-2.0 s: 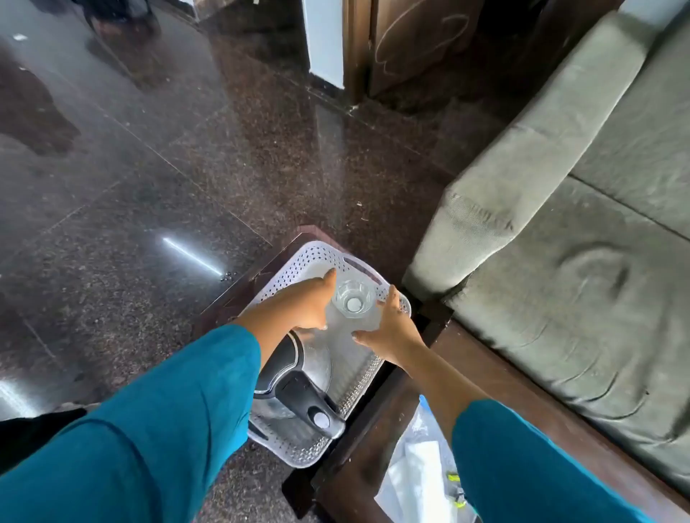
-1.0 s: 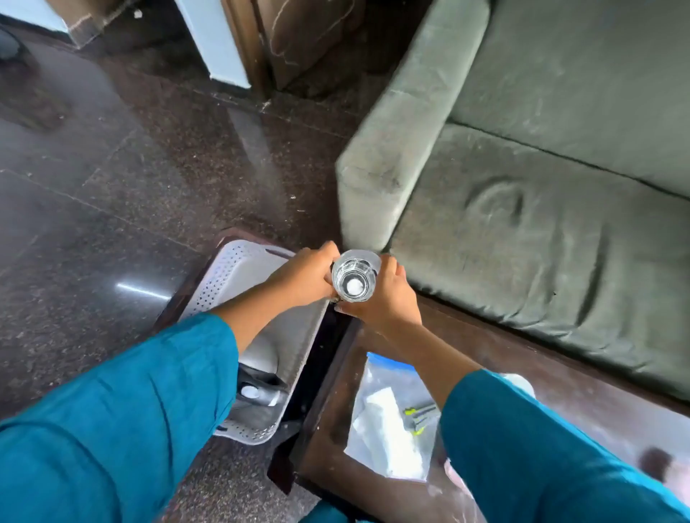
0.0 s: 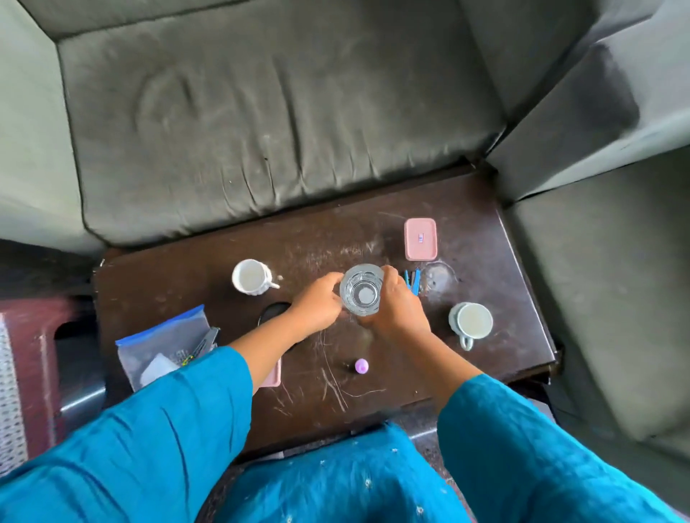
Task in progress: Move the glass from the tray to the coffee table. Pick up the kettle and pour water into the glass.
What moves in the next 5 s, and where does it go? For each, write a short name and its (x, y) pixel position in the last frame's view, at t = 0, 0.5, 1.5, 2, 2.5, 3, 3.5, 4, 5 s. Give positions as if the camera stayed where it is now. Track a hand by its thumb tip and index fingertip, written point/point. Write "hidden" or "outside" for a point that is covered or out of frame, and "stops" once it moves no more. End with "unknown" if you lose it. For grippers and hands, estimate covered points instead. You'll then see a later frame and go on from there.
steel kettle with black lid: outside outside outside outside outside outside (123, 338) (419, 367) (414, 354)
left hand: (345, 308)/(349, 280) (340, 321)/(343, 286) (136, 368)/(106, 317) outside outside outside (114, 421)/(36, 317) (357, 375)/(354, 297) (358, 320)/(346, 277)
right hand: (346, 314)/(378, 280) (353, 326)/(375, 288) (113, 359)/(148, 284) outside outside outside (173, 402)/(168, 372) (458, 437)/(472, 423) (416, 370)/(443, 373)

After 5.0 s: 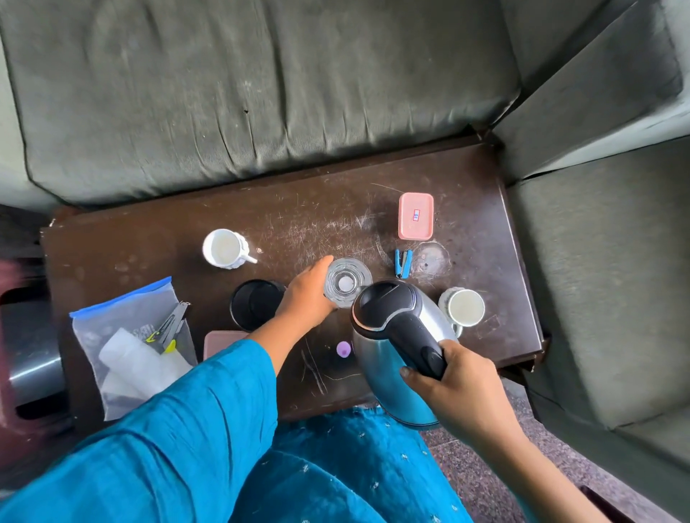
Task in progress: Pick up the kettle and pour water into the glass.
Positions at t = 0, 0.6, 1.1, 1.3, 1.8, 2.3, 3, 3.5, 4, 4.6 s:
steel kettle with black lid: (401, 347) (395, 351) (393, 353) (395, 354) (393, 355) (397, 357) (398, 358) (395, 356) (399, 348) (330, 296)
left hand: (342, 303)/(331, 255) (328, 304)/(329, 258) (333, 309)/(320, 258) (335, 313)/(322, 259) (329, 299)/(324, 257) (332, 304)/(324, 257) (328, 301)/(320, 259) (338, 305)/(320, 263) (351, 313)/(324, 271) (209, 333)/(223, 276)
right hand: (403, 367)/(432, 371) (381, 359)/(419, 366) (374, 350)/(412, 360) (373, 350)/(415, 360) (369, 349)/(411, 358) (371, 355)/(411, 362) (370, 363)/(411, 371) (372, 371)/(414, 382) (388, 390)/(427, 392) (305, 439)/(330, 427)

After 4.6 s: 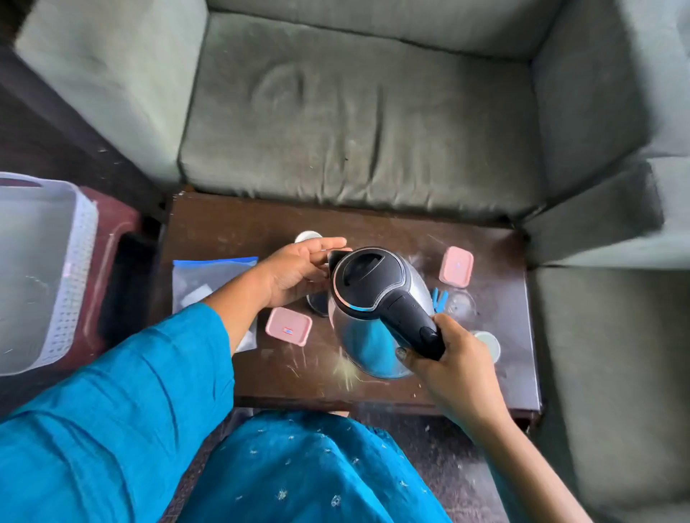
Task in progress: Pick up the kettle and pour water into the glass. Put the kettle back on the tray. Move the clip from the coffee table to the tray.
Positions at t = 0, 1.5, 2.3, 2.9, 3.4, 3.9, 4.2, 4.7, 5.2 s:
steel kettle with black lid: (377, 307) (50, 307) outside stops
blue clip: (439, 300) (439, 300) (439, 300) (439, 300) (439, 300) (439, 296) (443, 275) (285, 251) (248, 271)
left hand: (326, 283)/(349, 248) outside (161, 283)/(159, 259) (318, 329)/(317, 311) (411, 318)/(409, 298) (392, 305)/(399, 293) (367, 294)/(371, 282) (265, 293)/(265, 284) (234, 311)/(239, 299)
right hand: (399, 351)/(423, 342) outside (191, 315)/(226, 288) (353, 345)/(374, 333) (439, 322)/(445, 307) (433, 316)/(431, 304) (442, 286)/(438, 285) (292, 269)/(279, 256) (250, 281)/(237, 271)

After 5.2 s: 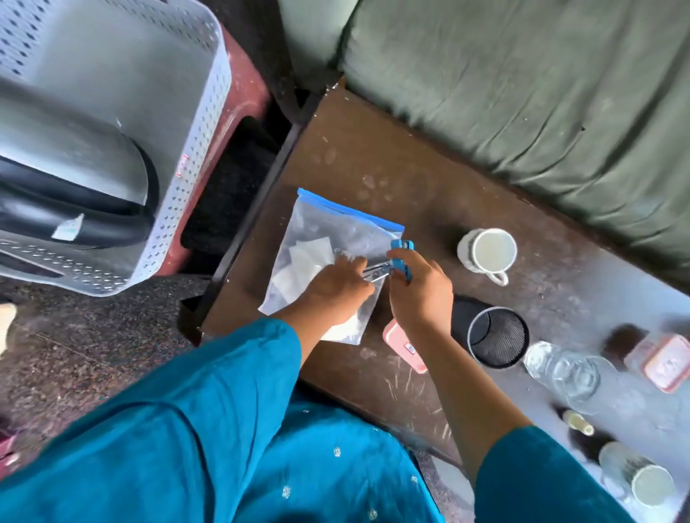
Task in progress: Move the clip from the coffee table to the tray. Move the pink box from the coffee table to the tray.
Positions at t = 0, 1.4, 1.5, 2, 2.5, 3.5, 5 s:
blue clip: (401, 257) (161, 90) (163, 98) (181, 102) (172, 102) hidden hidden
grey and yellow clip: (374, 271) (129, 122) (140, 132) (154, 125) (155, 128) hidden hidden
pink lidded box: (661, 361) (661, 361) (661, 361) (661, 361) (661, 361) (661, 361) (636, 254)
left hand: (354, 293)/(362, 277) (141, 171)/(145, 145) (141, 169)/(149, 148) (149, 172)/(142, 145) (157, 161)/(138, 137) (583, 394)/(610, 365) (558, 288)/(571, 261)
right hand: (400, 273)/(387, 250) (187, 108)/(170, 72) (192, 103)/(175, 79) (199, 89)/(191, 74) (194, 88)/(175, 67) (606, 383)/(617, 366) (616, 267)/(610, 254)

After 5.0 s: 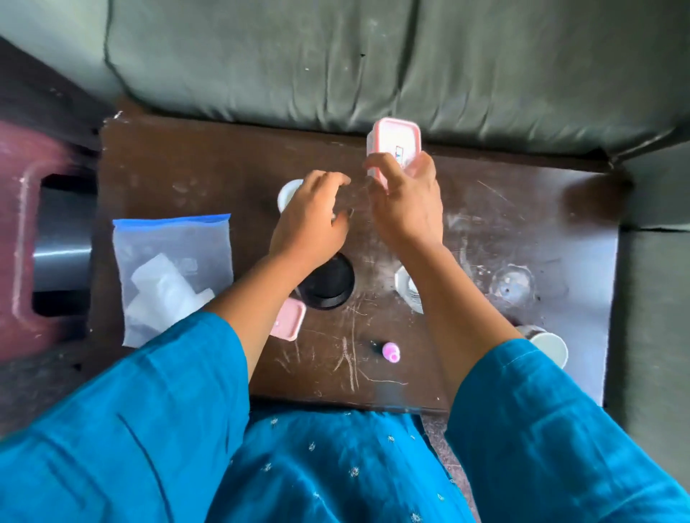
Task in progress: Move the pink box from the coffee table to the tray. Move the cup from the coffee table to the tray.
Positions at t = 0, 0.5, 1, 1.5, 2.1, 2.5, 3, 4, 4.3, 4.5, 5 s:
pink lidded box: (395, 149) (206, 205) (171, 224) outside outside outside outside hidden hidden hidden hidden
pink lidded box: (287, 319) (282, 312) (247, 288) outside outside outside outside hidden hidden hidden hidden
white cup: (546, 348) (546, 348) (546, 348) (546, 348) (546, 348) (546, 348) (546, 348) (546, 348) (546, 348) (546, 348) (538, 296)
left hand: (343, 210)/(344, 181) (245, 307)/(248, 276) (223, 317)/(209, 280) outside outside outside outside (369, 239)/(379, 205) (497, 313)/(506, 282) (522, 348)/(538, 312) (504, 308)/(524, 280)
right hand: (373, 170)/(367, 159) (225, 234)/(198, 208) (190, 254)/(174, 208) outside outside outside outside (371, 244)/(380, 221) (510, 310)/(533, 285) (520, 339)/(583, 323) (519, 310)/(536, 271)

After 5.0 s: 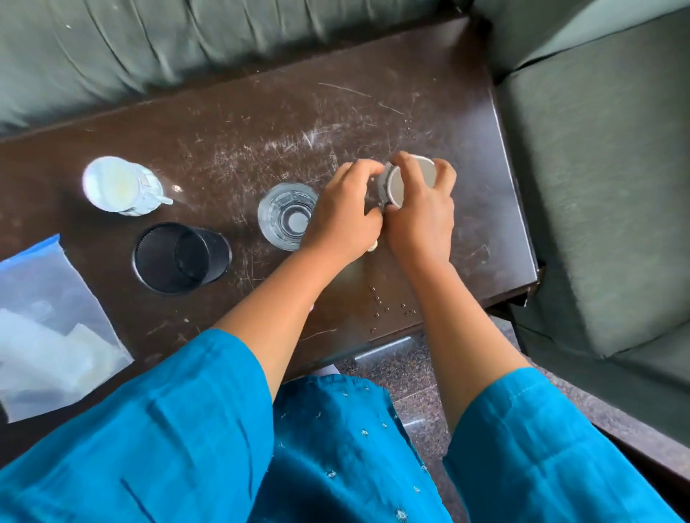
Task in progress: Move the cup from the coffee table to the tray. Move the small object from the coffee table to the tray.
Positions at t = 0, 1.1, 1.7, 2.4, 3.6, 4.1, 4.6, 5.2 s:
white cup: (409, 181) (70, 116) outside outside outside hidden hidden hidden
white cup: (122, 185) (63, 181) outside outside outside hidden hidden hidden
small cream-capped bottle: (372, 246) (372, 246) (372, 246) (372, 246) (372, 246) (372, 246) (372, 246) (349, 250)
small purple-capped bottle: (301, 306) (301, 306) (301, 306) (301, 306) (301, 306) (301, 306) (307, 295) (314, 283)
left hand: (373, 208)/(381, 169) (79, 205)/(42, 150) outside outside outside (253, 236)/(238, 181) (341, 284)/(354, 255) (315, 314)/(319, 289)
right hand: (395, 204)/(394, 155) (110, 151)/(36, 92) outside outside outside (242, 186)/(238, 150) (356, 250)/(367, 236) (339, 251)/(341, 250)

